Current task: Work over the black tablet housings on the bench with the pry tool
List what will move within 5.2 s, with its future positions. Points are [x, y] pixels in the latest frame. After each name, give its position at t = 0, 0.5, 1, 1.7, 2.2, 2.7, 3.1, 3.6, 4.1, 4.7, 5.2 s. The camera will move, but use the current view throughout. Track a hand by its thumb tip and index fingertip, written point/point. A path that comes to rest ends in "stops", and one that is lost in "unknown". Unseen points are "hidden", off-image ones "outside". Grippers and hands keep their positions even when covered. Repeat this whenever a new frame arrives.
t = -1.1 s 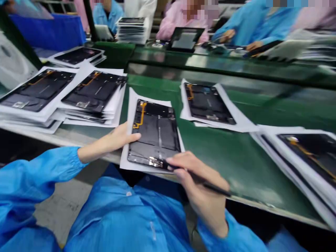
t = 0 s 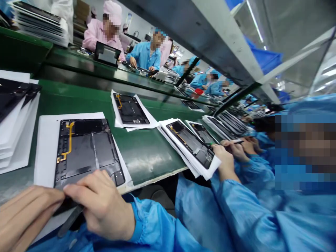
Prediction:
black pry tool: [70, 220] [76, 212] [74, 210] [68, 211] [79, 202] [80, 199] [79, 198] [80, 199] [74, 223] [72, 227] [72, 227]
right hand: [81, 198]/[64, 191] [71, 196]/[65, 206] [68, 194]/[63, 206] [70, 191]/[64, 204] [72, 188]/[66, 199] [77, 185]/[69, 200] [81, 184]/[73, 199] [80, 184]/[73, 201] [80, 194]/[61, 197] [74, 200]/[59, 198] [72, 203]/[57, 198]

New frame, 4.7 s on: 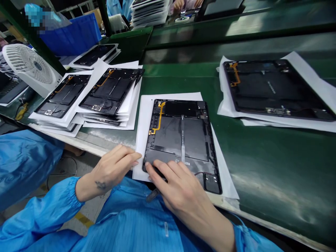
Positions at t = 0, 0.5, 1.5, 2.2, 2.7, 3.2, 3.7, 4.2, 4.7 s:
black pry tool: [154, 194] [154, 194] hidden hidden hidden [189, 206] [177, 216] [175, 172] [170, 178]
left hand: [135, 163]/[143, 159] [132, 170]/[145, 161] [145, 169]/[152, 151] [146, 168]/[151, 151] [140, 168]/[146, 152] [131, 168]/[142, 163] [135, 170]/[145, 163] [144, 178]/[154, 164] [137, 174]/[147, 169]
right hand: [157, 174]/[147, 165] [155, 175]/[146, 164] [162, 170]/[146, 163] [151, 170]/[147, 165] [162, 168]/[152, 156] [169, 190]/[158, 178] [170, 186]/[154, 177] [155, 163]/[149, 165] [154, 169]/[147, 171]

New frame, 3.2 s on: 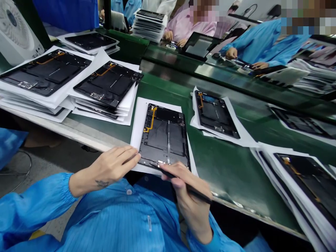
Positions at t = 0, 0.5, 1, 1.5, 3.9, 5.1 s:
black pry tool: [186, 185] [170, 197] [172, 163] [168, 167] [217, 162] hidden
black tablet housing on white sheet: [165, 138] [165, 138] [165, 138] [165, 138] [109, 79] [115, 81]
left hand: [131, 160]/[140, 156] [134, 162]/[142, 156] [140, 169]/[150, 157] [134, 166]/[143, 162] [102, 50]/[99, 51] unknown
right hand: [171, 175]/[159, 167] [161, 176]/[154, 168] [154, 155]/[149, 157] [153, 161]/[147, 162] [201, 151]/[177, 146] unknown

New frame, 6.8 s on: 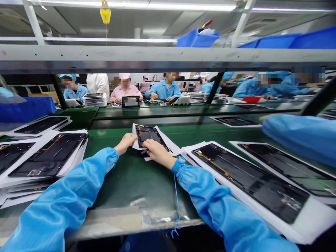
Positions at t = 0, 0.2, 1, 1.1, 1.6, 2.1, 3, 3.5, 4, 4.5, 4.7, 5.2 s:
black pry tool: hidden hidden [127, 232] [122, 236] [127, 239] [114, 245] [97, 226] [97, 226] [95, 232] [88, 241] [88, 241] [96, 221]
black tablet housing on white sheet: [151, 137] [152, 137] [108, 184] [107, 184] [114, 180] stops
left hand: [138, 135]/[137, 136] [140, 131]/[140, 132] [100, 185]/[103, 175] [93, 186]/[94, 169] [86, 220]/[91, 223] [90, 217]/[92, 219] [83, 206]/[87, 206] [88, 208]/[89, 210] [84, 209]/[86, 213] [84, 214]/[88, 215] [76, 217]/[84, 206] [77, 225]/[89, 212]
right hand: [141, 151]/[140, 146] [140, 148]/[140, 142] [109, 223]/[103, 225] [107, 223]/[99, 222] [115, 229]/[105, 229] [105, 224]/[93, 221] [104, 210]/[94, 218] [101, 210]/[92, 219] [99, 212]/[89, 209] [95, 214]/[88, 213] [94, 217]/[88, 213] [82, 238]/[89, 203]

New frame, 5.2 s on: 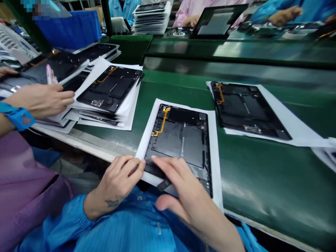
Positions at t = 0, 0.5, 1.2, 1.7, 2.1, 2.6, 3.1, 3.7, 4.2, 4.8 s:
black pry tool: [164, 185] hidden hidden hidden hidden [281, 229] [185, 226] [193, 178] [180, 180] [209, 205]
left hand: [138, 171]/[148, 164] [153, 172]/[156, 152] [154, 172]/[159, 153] [153, 170]/[158, 155] [153, 169]/[157, 154] [137, 169]/[148, 163] [142, 170]/[153, 165] [151, 178]/[163, 169] [148, 177]/[160, 170] [150, 176]/[161, 173]
right hand: [151, 195]/[152, 159] [174, 173]/[153, 161] [172, 174]/[154, 166] [156, 172]/[156, 173] [153, 172]/[158, 176] [282, 206]/[201, 181] [167, 188]/[162, 183] [173, 173]/[165, 173] [165, 171]/[157, 172] [188, 187]/[179, 186]

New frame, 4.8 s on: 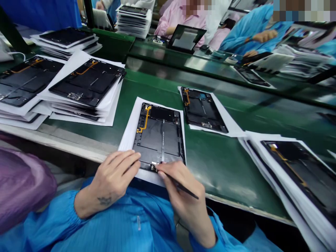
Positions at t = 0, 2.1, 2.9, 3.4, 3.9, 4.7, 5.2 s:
black pry tool: [177, 183] hidden hidden hidden hidden [168, 183] [156, 184]
black tablet housing on white sheet: [203, 109] [203, 109] [203, 109] [208, 104] [213, 107] [156, 139] [157, 140]
left hand: [131, 166]/[140, 163] [77, 38]/[69, 26] [188, 131]/[198, 130] [193, 131]/[194, 127] [186, 121]/[186, 123] [127, 160]/[132, 160] [129, 158]/[129, 162]
right hand: [162, 172]/[155, 172] [217, 123]/[204, 121] [196, 125]/[196, 118] [202, 123]/[202, 116] [202, 126]/[202, 124] [160, 172]/[148, 165] [143, 174]/[135, 168]

